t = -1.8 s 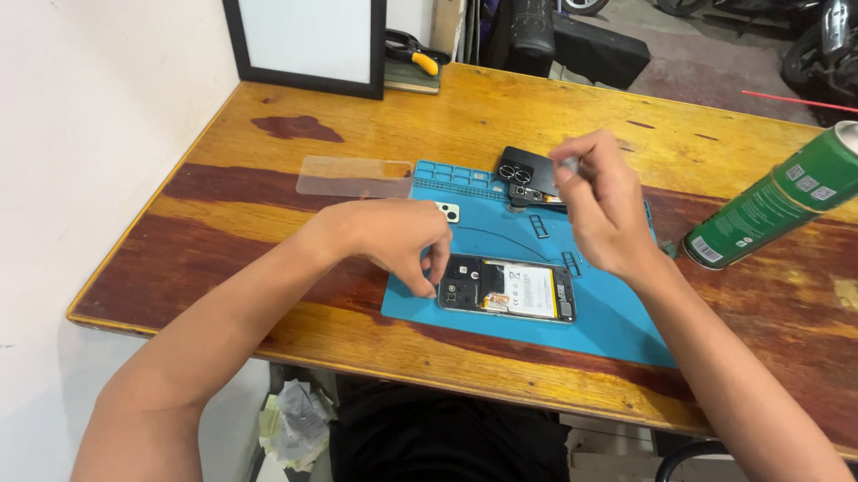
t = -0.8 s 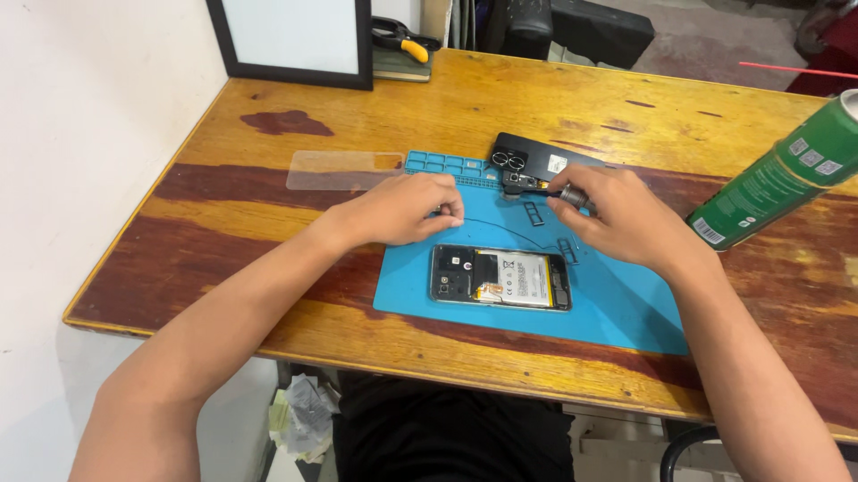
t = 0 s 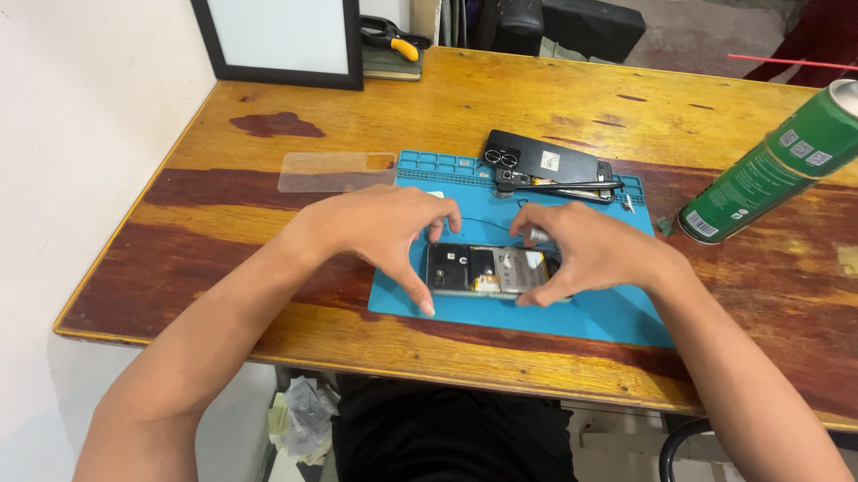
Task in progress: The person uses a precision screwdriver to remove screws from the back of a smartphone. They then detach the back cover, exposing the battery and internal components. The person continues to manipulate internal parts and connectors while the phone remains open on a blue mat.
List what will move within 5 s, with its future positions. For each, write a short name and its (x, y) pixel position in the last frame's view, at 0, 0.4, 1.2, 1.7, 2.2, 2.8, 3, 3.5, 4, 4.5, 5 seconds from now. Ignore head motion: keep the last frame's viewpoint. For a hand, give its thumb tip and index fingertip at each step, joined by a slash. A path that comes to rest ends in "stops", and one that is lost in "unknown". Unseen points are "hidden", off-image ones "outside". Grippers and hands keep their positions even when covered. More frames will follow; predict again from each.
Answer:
silver precision screwdriver: (539, 236) (567, 201) (575, 183) (581, 187) (588, 192) (579, 177) (575, 175) (558, 190) (546, 212) (532, 213) (511, 209)
smartphone body with exposed battery: (493, 270) (501, 225) (506, 207) (498, 179) (490, 169) (488, 168) (481, 164) (463, 163) (435, 151) (448, 164) (446, 166)
phone back housing frame with pale green rim: (493, 270) (501, 221) (505, 211) (498, 177) (490, 169) (488, 168) (481, 164) (463, 163) (435, 151) (448, 164) (446, 166)
left hand: (421, 314)/(449, 230) (456, 222)/(457, 197) (463, 235)/(454, 182) (457, 161)/(438, 197) (440, 137)/(433, 207) (449, 148)/(447, 198) (466, 168)/(460, 176) (448, 161)/(439, 166) (427, 151)/(423, 148) (437, 159)/(429, 162) (438, 159)/(431, 165)
right hand: (525, 304)/(519, 236) (537, 213)/(543, 212) (542, 177)/(539, 189) (564, 151)/(540, 194) (577, 166)/(542, 175) (550, 179)/(544, 186) (543, 171)/(533, 179) (531, 188)/(536, 206) (527, 223)/(523, 209) (511, 219)/(508, 205) (507, 221)/(507, 207)

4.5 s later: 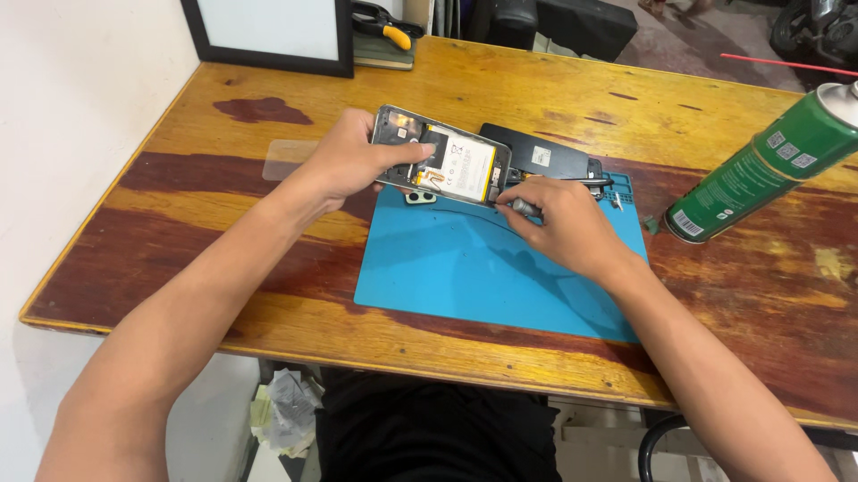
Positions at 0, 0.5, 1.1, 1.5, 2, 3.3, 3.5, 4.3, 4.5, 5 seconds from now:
silver precision screwdriver: (524, 208) (503, 204) (514, 213) (548, 184) (577, 162) (559, 188) (563, 185) (543, 178) (518, 203) (495, 209)
smartphone body with exposed battery: (441, 157) (438, 159) (422, 137) (406, 114) (414, 123) (417, 136) (418, 137) (419, 144) stops
phone back housing frame with pale green rim: (441, 157) (438, 159) (422, 137) (406, 114) (414, 123) (417, 136) (418, 137) (419, 144) stops
left hand: (430, 151)/(422, 154) (430, 151)/(424, 157) (414, 131)/(409, 141) (398, 107)/(397, 122) (404, 115)/(400, 130) (408, 124)/(407, 134) (409, 127)/(407, 136) (411, 131)/(412, 142) stops
right hand: (502, 213)/(500, 199) (499, 216)/(499, 202) (508, 224)/(503, 212) (542, 192)/(543, 178) (565, 170)/(575, 169) (545, 173)/(546, 170) (552, 168)/(551, 167) (543, 165)/(542, 157) (522, 185)/(514, 177) (507, 185)/(496, 182)

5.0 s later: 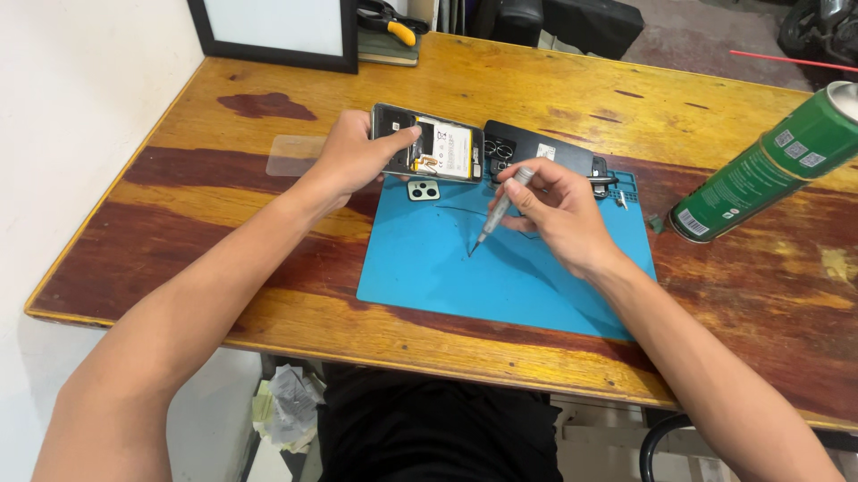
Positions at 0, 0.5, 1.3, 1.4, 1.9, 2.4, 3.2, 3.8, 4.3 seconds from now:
silver precision screwdriver: (500, 209) (503, 201) (493, 192) (495, 188) (575, 157) (479, 199) (487, 191) (540, 169) (585, 201)
smartphone body with exposed battery: (426, 145) (427, 145) (428, 144) (428, 145) (426, 133) (418, 116) (409, 114) (440, 162) (475, 242)
phone back housing frame with pale green rim: (426, 145) (427, 145) (428, 144) (428, 145) (426, 133) (418, 116) (409, 114) (440, 162) (475, 242)
left hand: (417, 131)/(416, 146) (417, 131)/(416, 144) (417, 131)/(416, 144) (416, 130)/(417, 141) (412, 120)/(412, 134) (402, 101)/(403, 120) (394, 99)/(398, 118) (420, 120)/(423, 118) (442, 277)/(465, 209)
right hand: (513, 185)/(502, 181) (517, 179)/(512, 187) (512, 185)/(505, 181) (516, 180)/(511, 176) (578, 139)/(573, 149) (454, 230)/(486, 203) (459, 242)/(496, 203) (516, 188)/(545, 171) (575, 213)/(576, 199)

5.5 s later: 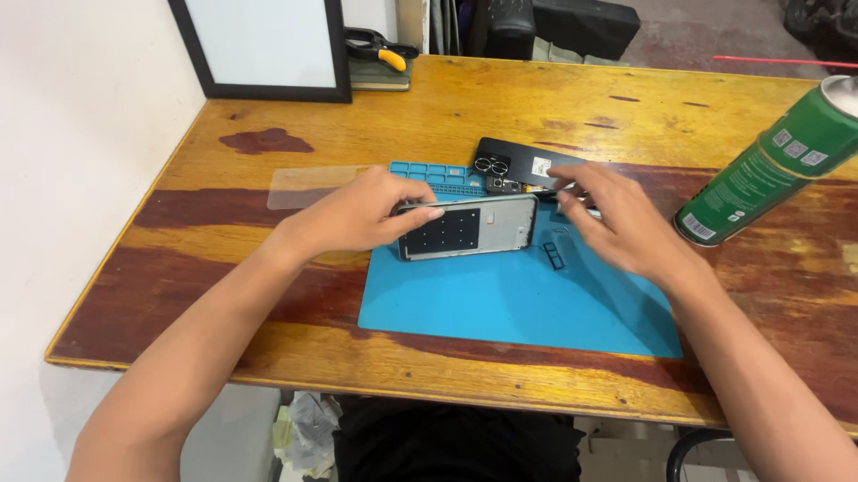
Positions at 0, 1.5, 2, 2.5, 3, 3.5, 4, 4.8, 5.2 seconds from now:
smartphone body with exposed battery: (466, 228) (441, 221) (443, 224) (442, 224) (440, 211) (441, 209) (442, 211) (436, 190) (434, 191)
phone back housing frame with pale green rim: (466, 224) (441, 221) (443, 224) (442, 224) (440, 211) (441, 209) (442, 211) (440, 187) (438, 187)
left hand: (440, 213)/(435, 215) (468, 207)/(467, 197) (458, 205)/(469, 196) (461, 209)/(466, 199) (462, 208)/(459, 199) (457, 196)/(457, 195) (455, 188)/(460, 191) (441, 167)/(454, 186) (439, 166)/(449, 177)
right hand: (561, 196)/(552, 170) (490, 257)/(486, 253) (493, 258)/(488, 247) (489, 260)/(487, 249) (474, 266)/(462, 265) (475, 283)/(458, 258) (471, 294)/(451, 257) (479, 260)/(482, 252) (481, 256)/(482, 248)

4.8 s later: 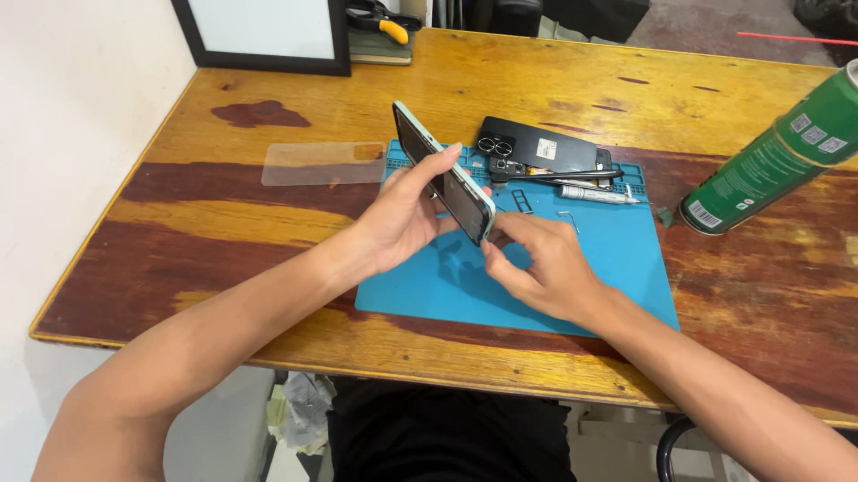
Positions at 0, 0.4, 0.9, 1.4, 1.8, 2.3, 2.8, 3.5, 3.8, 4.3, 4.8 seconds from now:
smartphone body with exposed battery: (444, 175) (442, 176) (441, 176) (427, 190) (426, 195) (430, 195) (446, 179) (454, 245) (457, 248) (469, 256) (475, 275)
phone back housing frame with pale green rim: (448, 171) (446, 172) (445, 171) (427, 190) (426, 195) (430, 195) (446, 179) (457, 245) (460, 248) (472, 256) (478, 275)
left hand: (450, 151)/(462, 172) (447, 149)/(457, 162) (449, 150)/(457, 163) (423, 211)/(450, 133) (417, 222)/(455, 138) (448, 163)/(458, 152) (451, 167)/(459, 159) (458, 202)/(478, 202) (462, 207)/(482, 200) (478, 225)/(502, 201) (485, 237)/(510, 227)
right hand: (485, 250)/(488, 242) (488, 246)/(489, 238) (487, 243)/(488, 238) (487, 251)/(488, 220) (483, 263)/(486, 229) (490, 257)/(489, 228) (526, 220)/(500, 200) (492, 254)/(476, 213) (491, 254)/(477, 216) (499, 242)/(492, 166) (513, 227)/(486, 179)

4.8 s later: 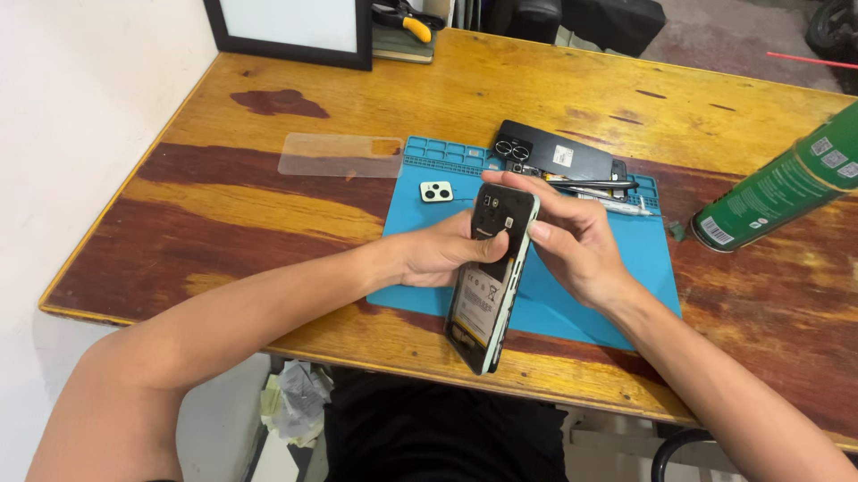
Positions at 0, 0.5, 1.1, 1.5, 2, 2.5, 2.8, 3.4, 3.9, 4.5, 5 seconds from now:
smartphone body with exposed battery: (491, 276) (485, 280) (490, 282) (497, 273) (484, 262) (484, 252) (488, 255) (495, 259) (499, 262) (499, 264) (494, 252)
phone back housing frame with pale green rim: (493, 276) (487, 279) (490, 282) (497, 273) (480, 283) (495, 272) (524, 257) (533, 251) (535, 242) (540, 248) (562, 232)
left hand: (504, 238)/(525, 230) (498, 238)/(522, 226) (507, 243)/(523, 235) (520, 227)/(544, 229) (470, 159)/(530, 206) (461, 165)/(495, 165) (460, 165)/(510, 167) (478, 200)/(511, 166) (476, 200)/(511, 164) (485, 203)/(511, 165) (463, 174)/(518, 165)
right hand: (534, 230)/(509, 181) (535, 235)/(507, 184) (542, 223)/(516, 188) (544, 193)/(523, 193) (529, 201)/(522, 206) (464, 288)/(502, 179) (492, 263)/(511, 163) (506, 233)/(529, 156) (503, 238)/(516, 184) (500, 234)/(519, 185) (567, 178)/(570, 152)

